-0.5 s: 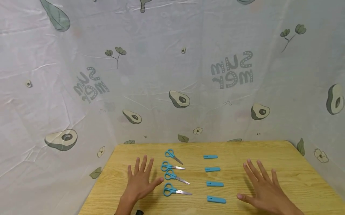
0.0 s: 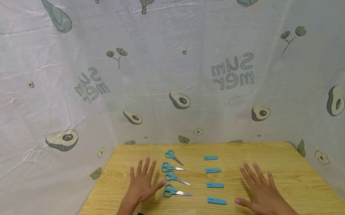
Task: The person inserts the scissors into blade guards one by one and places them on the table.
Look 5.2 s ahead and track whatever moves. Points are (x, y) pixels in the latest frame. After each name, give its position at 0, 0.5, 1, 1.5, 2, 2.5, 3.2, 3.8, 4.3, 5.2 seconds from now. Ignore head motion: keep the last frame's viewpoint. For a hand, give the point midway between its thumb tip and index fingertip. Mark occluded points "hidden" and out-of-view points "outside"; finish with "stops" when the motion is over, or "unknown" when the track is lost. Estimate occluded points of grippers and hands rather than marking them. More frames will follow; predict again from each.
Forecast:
right hand: (241, 180) (237, 183) (234, 185) (229, 188) (228, 191) (225, 193) (222, 193) (220, 199) (220, 201) (219, 203)

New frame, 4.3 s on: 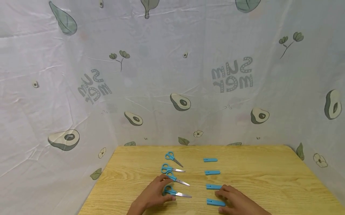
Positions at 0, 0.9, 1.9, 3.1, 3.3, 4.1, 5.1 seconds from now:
blue blade guard: (216, 202) (216, 203) (217, 204) (219, 202) (219, 203) (221, 201) (225, 196)
left hand: (179, 189) (179, 196) (178, 198) (178, 196) (178, 196) (178, 194) (180, 191)
right hand: (220, 203) (218, 205) (220, 207) (221, 204) (221, 205) (223, 203) (227, 196)

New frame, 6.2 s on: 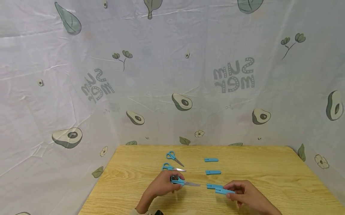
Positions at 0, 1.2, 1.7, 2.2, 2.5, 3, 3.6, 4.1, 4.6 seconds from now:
blue-handled scissors: (184, 182) (189, 179) (192, 179) (194, 179) (193, 179) (194, 179) (196, 180) (197, 180) (198, 181)
blue blade guard: (225, 192) (222, 187) (220, 185) (221, 185) (221, 184) (220, 185) (218, 185) stops
left hand: (186, 184) (192, 180) (194, 180) (196, 181) (196, 180) (196, 180) (198, 181) (199, 182) (201, 182)
right hand: (228, 190) (225, 185) (224, 184) (224, 183) (224, 183) (223, 183) (222, 183) stops

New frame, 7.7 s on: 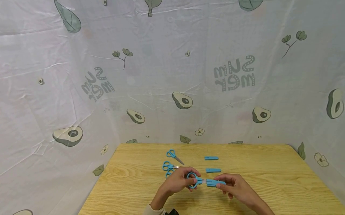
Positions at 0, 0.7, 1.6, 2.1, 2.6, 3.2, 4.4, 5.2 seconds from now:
blue-handled scissors: (202, 181) (202, 182) (202, 182) (203, 183) (203, 184) (203, 186) (202, 193) (201, 198)
blue blade guard: (216, 182) (216, 183) (216, 184) (215, 184) (215, 186) (215, 188) (214, 194) (213, 199)
left hand: (202, 178) (204, 180) (205, 181) (206, 182) (207, 184) (206, 185) (198, 191) (196, 194)
right hand: (218, 181) (218, 182) (217, 182) (215, 183) (215, 184) (215, 186) (218, 194) (217, 198)

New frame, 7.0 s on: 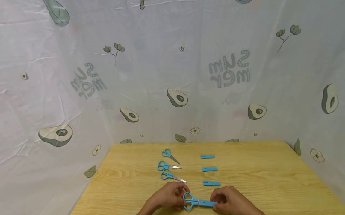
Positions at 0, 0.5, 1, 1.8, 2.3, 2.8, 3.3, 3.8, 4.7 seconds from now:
left hand: (191, 199) (191, 201) (191, 201) (190, 200) (189, 198) (183, 191) (178, 182) (171, 175) (171, 174)
right hand: (215, 205) (215, 207) (215, 208) (218, 206) (222, 203) (224, 198) (227, 190) (229, 185) (226, 182)

